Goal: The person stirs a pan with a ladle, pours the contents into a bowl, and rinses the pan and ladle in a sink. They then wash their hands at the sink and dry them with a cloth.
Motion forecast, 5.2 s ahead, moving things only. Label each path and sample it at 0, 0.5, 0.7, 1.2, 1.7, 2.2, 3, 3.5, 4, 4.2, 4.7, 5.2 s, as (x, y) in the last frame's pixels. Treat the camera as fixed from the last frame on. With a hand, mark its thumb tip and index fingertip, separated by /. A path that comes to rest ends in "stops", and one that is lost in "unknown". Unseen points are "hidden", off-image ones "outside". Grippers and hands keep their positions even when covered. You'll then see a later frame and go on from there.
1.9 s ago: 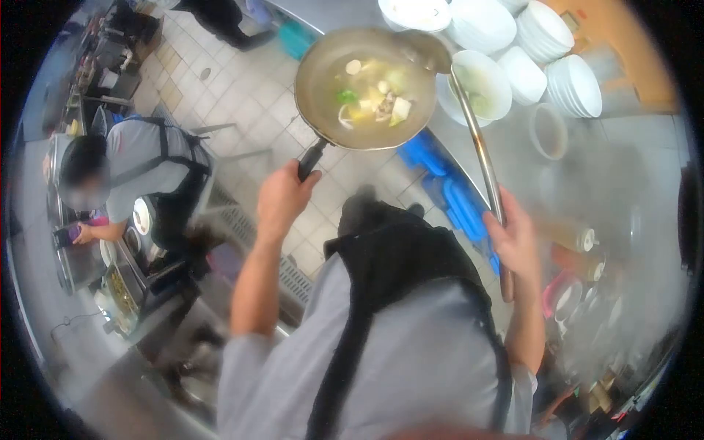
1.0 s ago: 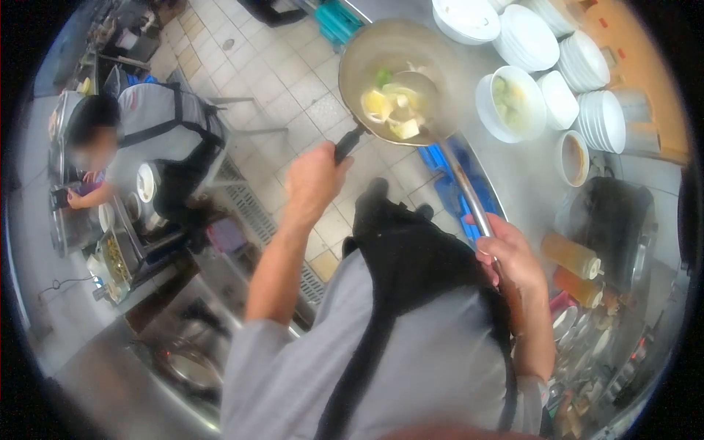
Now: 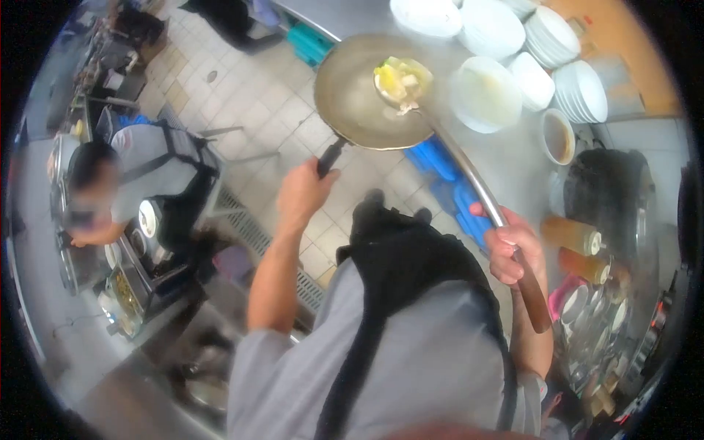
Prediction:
metal wok with black handle: (380, 92) (381, 87) (381, 86) (385, 81) (388, 82) (387, 78) (381, 79) (385, 66) (398, 74) (393, 71) (383, 80) (368, 77)
long steel ladle with wooden grip: (468, 170) (531, 179) (535, 177) (506, 151) (470, 153) (440, 176) (516, 170) (537, 178) (492, 149) (473, 165) (439, 179) (492, 157)
left hand: (339, 173)/(317, 178) (333, 168)/(311, 172) (333, 169)/(310, 174) (332, 169)/(308, 173) (336, 168)/(311, 173) (340, 158)/(317, 162) (332, 159)/(307, 169) (329, 145)/(302, 158) (339, 149)/(313, 161) (341, 144)/(314, 157) (340, 157)/(316, 169) (320, 151)/(298, 165)
right hand: (503, 230)/(476, 208) (541, 215)/(526, 194) (527, 213)/(523, 194) (509, 227)/(514, 196) (477, 214)/(476, 186) (467, 234)/(450, 212) (532, 233)/(513, 206) (527, 221)/(535, 201) (498, 224)/(501, 195) (485, 233)/(478, 208) (472, 224)/(448, 211) (526, 226)/(500, 201)

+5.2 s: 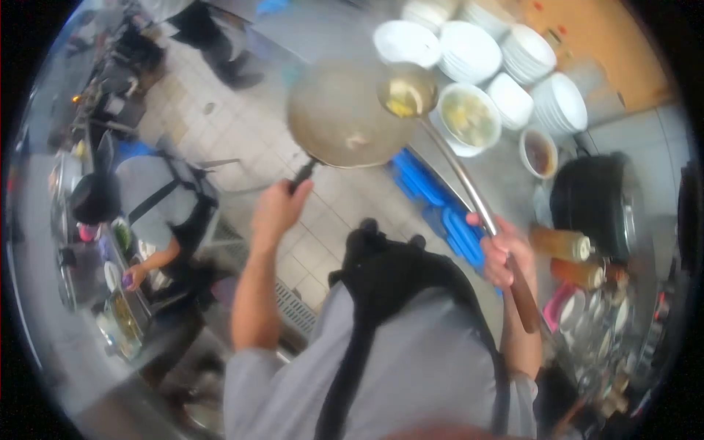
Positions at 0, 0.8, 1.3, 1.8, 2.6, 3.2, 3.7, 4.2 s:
metal wok with black handle: (351, 113) (351, 93) (351, 97) (350, 94) (354, 104) (393, 68) (408, 72) (395, 79)
long steel ladle with wooden grip: (462, 178) (510, 171) (445, 173) (420, 183) (482, 176) (521, 184) (497, 177) (460, 175)
left hand: (310, 183)/(292, 196) (308, 170)/(289, 181) (313, 171)/(292, 185) (314, 170)/(294, 183) (310, 179)/(291, 194) (336, 136)/(312, 149) (349, 131)/(323, 141) (337, 142)/(311, 152)
right hand: (498, 236)/(474, 217) (505, 236)/(507, 215) (459, 237)/(456, 211) (444, 236)/(432, 220) (499, 241)/(482, 222) (506, 238)/(509, 220) (493, 246)/(494, 219) (466, 236)/(461, 215)

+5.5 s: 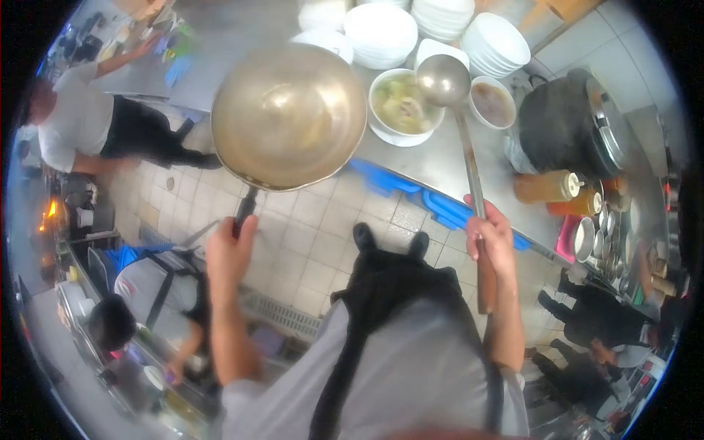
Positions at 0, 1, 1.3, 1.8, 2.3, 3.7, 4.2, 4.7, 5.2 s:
metal wok with black handle: (289, 117) (563, 256) (573, 281) (582, 330) (588, 346) (568, 415) outside outside outside
long steel ladle with wooden grip: (471, 165) (562, 332) (576, 335) (573, 348) (573, 366) (518, 439) outside outside outside
left hand: (253, 219)/(240, 235) (562, 314)/(550, 307) (570, 293)/(563, 282) (589, 319)/(586, 305) (594, 330)/(593, 318) (576, 402)/(576, 396) (565, 432)/(568, 428) outside/(566, 437) (552, 436)/(553, 435)
right hand: (474, 220)/(468, 200) (546, 384)/(559, 371) (555, 377)/(568, 371) (560, 370)/(564, 372) (567, 380)/(568, 381) (532, 428)/(527, 431) (536, 434)/(529, 438) (536, 439)/outside outside

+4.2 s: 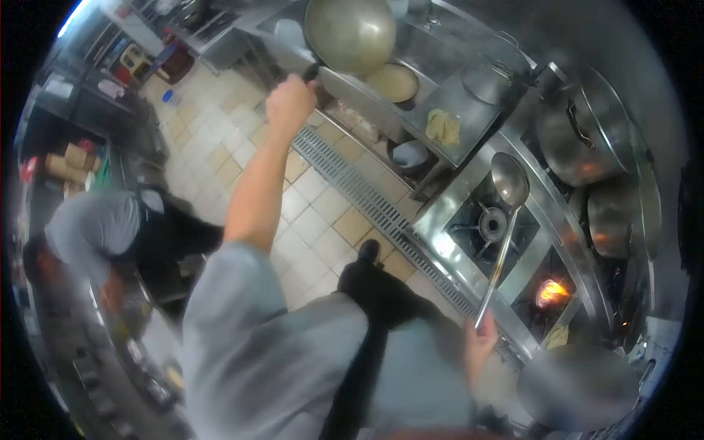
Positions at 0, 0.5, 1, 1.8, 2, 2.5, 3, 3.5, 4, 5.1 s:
metal wok with black handle: (350, 33) outside (471, 127) (498, 222) (500, 224) (505, 225) stops
long steel ladle with wooden grip: (505, 247) (530, 247) (551, 267) (545, 165) (539, 115) (499, 70) (499, 70) hidden hidden hidden
left hand: (314, 86)/(298, 91) (323, 37)/(308, 41) (396, 167)/(386, 157) (427, 230)/(431, 221) (420, 231)/(427, 225) (427, 219)/(431, 222) (395, 224)/(390, 215) (275, 330)/(264, 332) (226, 272)/(223, 273) (207, 225)/(217, 228)
right hand: (468, 319)/(483, 302) (478, 299)/(497, 290) (497, 307)/(516, 299) (530, 218)/(543, 204) (535, 147)/(545, 136) (521, 70)/(526, 66) (545, 178)/(545, 169) (452, 205)/(447, 194) (253, 170)/(254, 165) (218, 74)/(220, 75)

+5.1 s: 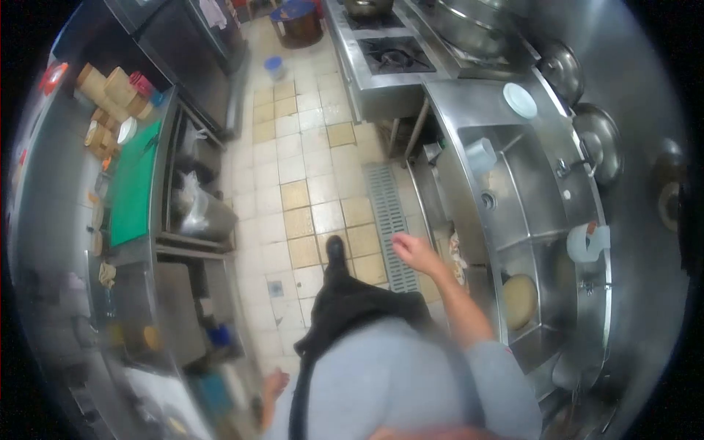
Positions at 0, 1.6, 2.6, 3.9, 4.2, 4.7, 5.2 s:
chrome faucet handle: (562, 168) (562, 168) hidden (562, 164) (564, 165) (560, 165) (579, 155)
left hand: (277, 366)/(287, 374) (349, 81)/(343, 73) (344, 102)/(347, 106) (563, 156)/(557, 158) (569, 162)/(560, 166) (566, 161)/(558, 169) (585, 168)/(582, 184)
right hand: (396, 247)/(395, 241) (424, 155)/(423, 158) (397, 196)/(398, 199) (507, 225)/(504, 229) (542, 198)/(543, 202) (565, 180)/(566, 185) (581, 174)/(579, 182)

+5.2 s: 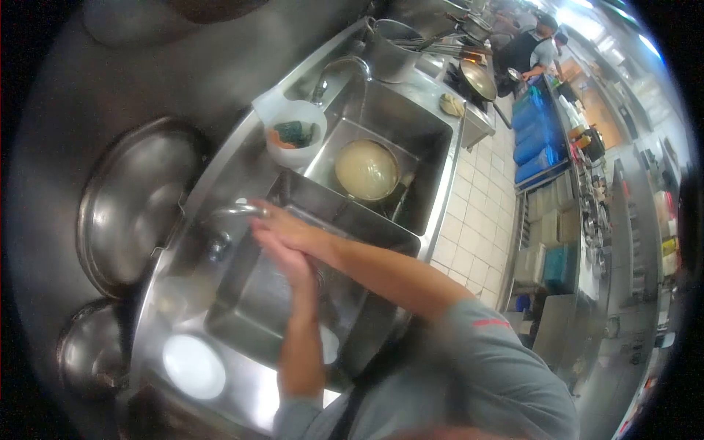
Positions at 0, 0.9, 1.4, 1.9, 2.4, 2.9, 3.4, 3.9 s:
chrome faucet handle: (218, 249) (218, 249) (227, 243) (207, 213) hidden hidden hidden hidden
left hand: (261, 232)/(266, 209) (235, 250)/(247, 249) (212, 245)/(219, 243) (219, 244)/(211, 248) (313, 134)/(299, 124) (495, 280)/(490, 266) (454, 228)/(449, 221) (513, 190)/(508, 183)
right hand: (252, 223)/(248, 211) (358, 260)/(353, 251) (404, 258)/(398, 251) (492, 274)/(489, 268) (516, 345)/(510, 345) (525, 346)/(520, 347) (528, 332)/(524, 333) (549, 284)/(546, 287)

